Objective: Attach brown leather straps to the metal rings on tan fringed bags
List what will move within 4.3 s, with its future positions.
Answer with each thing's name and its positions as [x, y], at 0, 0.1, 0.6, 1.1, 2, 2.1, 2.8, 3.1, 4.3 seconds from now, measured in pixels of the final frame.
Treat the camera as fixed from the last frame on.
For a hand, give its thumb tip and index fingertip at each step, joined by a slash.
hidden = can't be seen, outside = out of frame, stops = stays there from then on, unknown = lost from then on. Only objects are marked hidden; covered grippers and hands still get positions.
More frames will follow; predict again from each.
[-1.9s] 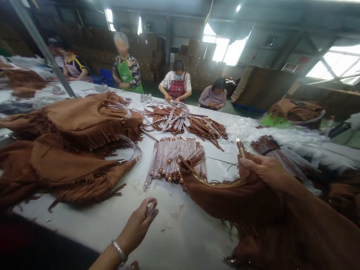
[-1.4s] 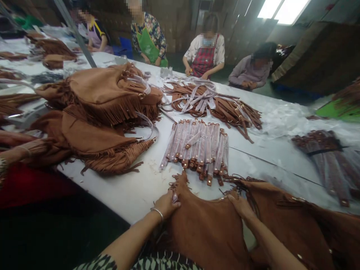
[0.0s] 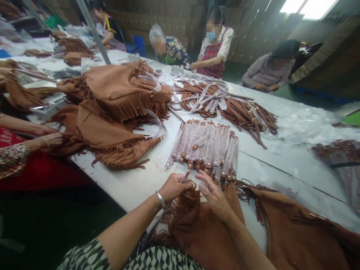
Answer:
tan fringed bag: [209, 229] [207, 229] [218, 225] [220, 226] [223, 233] [224, 231] [227, 228] [227, 227] [231, 231]
plastic-wrapped brown leather strap: [172, 199] [172, 200] [162, 204] [168, 191] [154, 202] [157, 207] [159, 206] [153, 210] [173, 203]
left hand: [196, 182]/[193, 186] [196, 184]/[193, 186] [179, 181]/[179, 186] [184, 190]/[176, 201] [165, 205]/[164, 214] [167, 215]/[165, 216] [168, 209]/[165, 216] [166, 201]/[163, 212] [185, 202]/[180, 215]
right hand: [199, 184]/[194, 177] [200, 181]/[190, 178] [184, 192]/[182, 195] [176, 199]/[178, 200] [169, 216]/[172, 217] [169, 215]/[172, 216] [170, 223]/[177, 221] [168, 219]/[176, 219] [184, 219]/[184, 205]

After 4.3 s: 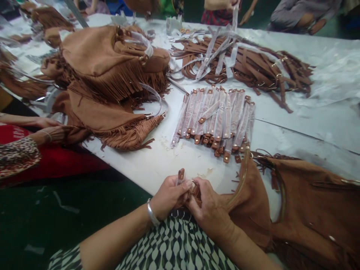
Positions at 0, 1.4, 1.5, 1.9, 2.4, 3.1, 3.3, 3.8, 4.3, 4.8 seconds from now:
tan fringed bag: [247, 206] [246, 199] [245, 198] [241, 200] [235, 202] [236, 198] [238, 198] [237, 197] [235, 201] [234, 196]
plastic-wrapped brown leather strap: [180, 180] [175, 185] [176, 186] [180, 187] [159, 200] [174, 190] [176, 190] [175, 194] [170, 198] [174, 203]
left hand: [193, 179]/[189, 191] [180, 181]/[175, 187] [175, 182]/[174, 188] [183, 191]/[180, 192] [168, 181]/[176, 185] [176, 180]/[178, 181] [182, 182]/[182, 181] [173, 195]/[179, 197] [176, 202]/[176, 208] [174, 203]/[178, 205]
right hand: [194, 194]/[193, 181] [196, 195]/[191, 183] [195, 197]/[190, 185] [189, 205]/[186, 196] [187, 202]/[186, 195] [187, 190]/[187, 185] [187, 188]/[189, 183] [185, 196]/[184, 190] [180, 203]/[178, 197] [182, 205]/[180, 195]

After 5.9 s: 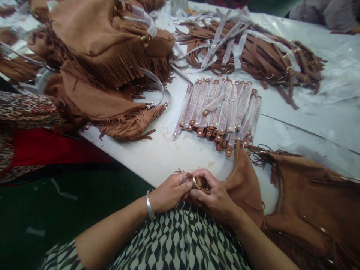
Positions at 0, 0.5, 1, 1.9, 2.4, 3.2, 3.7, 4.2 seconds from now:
tan fringed bag: [243, 189] [236, 188] [229, 187] [240, 190] stops
plastic-wrapped brown leather strap: [187, 181] [179, 181] [174, 188] [173, 189] [172, 182] [160, 204] [177, 180] [169, 181]
left hand: [197, 181]/[195, 188] [180, 185]/[181, 183] [178, 191]/[177, 193] [178, 179]/[184, 182] [179, 186]/[180, 182] [184, 181]/[188, 171] [184, 177]/[189, 173] [175, 180]/[175, 180]
right hand: [193, 189]/[193, 178] [188, 195]/[185, 186] [186, 194]/[183, 184] [193, 185]/[192, 174] [192, 193]/[186, 183] [198, 178]/[190, 175] [201, 171]/[193, 172] [199, 179]/[193, 179]

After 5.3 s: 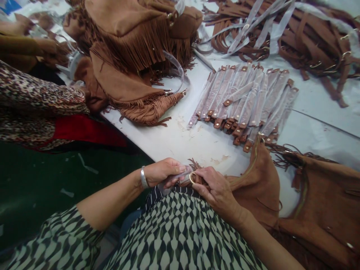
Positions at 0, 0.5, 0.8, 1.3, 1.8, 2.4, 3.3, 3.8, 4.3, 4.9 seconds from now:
tan fringed bag: [256, 189] [257, 186] [255, 183] [257, 184] [256, 183] [257, 176] [260, 178] [258, 178] [257, 176] [258, 175]
plastic-wrapped brown leather strap: [175, 179] [179, 176] [180, 176] [180, 176] [186, 179] [194, 189] [178, 176] [187, 177] [186, 181] [184, 183]
left hand: [188, 167]/[182, 180] [188, 169]/[181, 181] [191, 169]/[183, 182] [191, 171]/[184, 182] [195, 174]/[194, 184] [195, 184]/[191, 200] [186, 167]/[179, 179] [192, 178]/[188, 185] [188, 186]/[184, 190] [189, 179]/[182, 187]
right hand: [194, 184]/[194, 176] [192, 187]/[194, 179] [193, 189]/[194, 181] [194, 191]/[195, 183] [194, 192]/[195, 182] [219, 207]/[229, 170] [195, 189]/[193, 182] [212, 175]/[208, 170] [199, 192]/[198, 185] [197, 199]/[200, 192]

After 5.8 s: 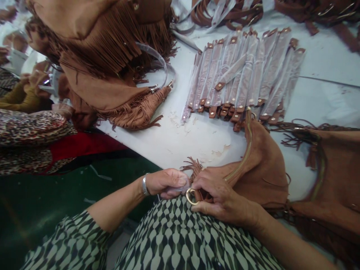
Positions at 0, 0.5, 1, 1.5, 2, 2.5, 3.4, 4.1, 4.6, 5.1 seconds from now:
tan fringed bag: [259, 169] [261, 172] [266, 174] [267, 174] [267, 172] [261, 173] [264, 171] [266, 174] [271, 175] [277, 178]
plastic-wrapped brown leather strap: [180, 187] [184, 183] [186, 180] [188, 183] [181, 195] [182, 195] [186, 189] [186, 192] stops
left hand: [186, 181]/[184, 190] [189, 185]/[187, 190] [191, 179]/[190, 186] [193, 177]/[186, 184] [188, 184]/[185, 196] [191, 187]/[184, 197] [194, 183]/[187, 192] [193, 184]/[187, 194] stops
right hand: [193, 209]/[197, 198] [192, 202]/[198, 197] [195, 202]/[197, 197] [194, 203]/[200, 197] [195, 210]/[200, 202] [196, 215]/[200, 205] [198, 209]/[201, 198] [200, 214]/[201, 201] [201, 209]/[203, 199] [199, 216]/[201, 203]

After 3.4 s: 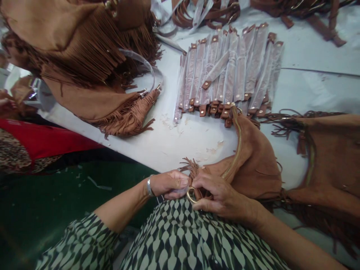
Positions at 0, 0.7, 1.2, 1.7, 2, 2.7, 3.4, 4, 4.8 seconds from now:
tan fringed bag: [250, 165] [252, 167] [254, 168] [259, 170] [258, 170] [260, 169] [257, 170] [256, 171] [259, 177]
plastic-wrapped brown leather strap: [180, 191] [180, 194] [180, 195] [181, 196] [179, 196] [181, 191] [183, 187] [186, 189] [192, 188]
left hand: [187, 184]/[181, 194] [186, 185]/[181, 196] [185, 185]/[182, 197] [186, 186]/[182, 199] [185, 186]/[179, 198] [187, 183]/[178, 193] [188, 177]/[186, 190] [192, 179]/[188, 193] [201, 201]/[203, 195]
right hand: [192, 210]/[195, 199] [194, 215]/[195, 201] [194, 210]/[196, 199] [193, 218]/[195, 203] [192, 214]/[191, 200] [197, 197]/[192, 185] [197, 183]/[195, 182] [201, 182]/[196, 179] [203, 165]/[208, 150]

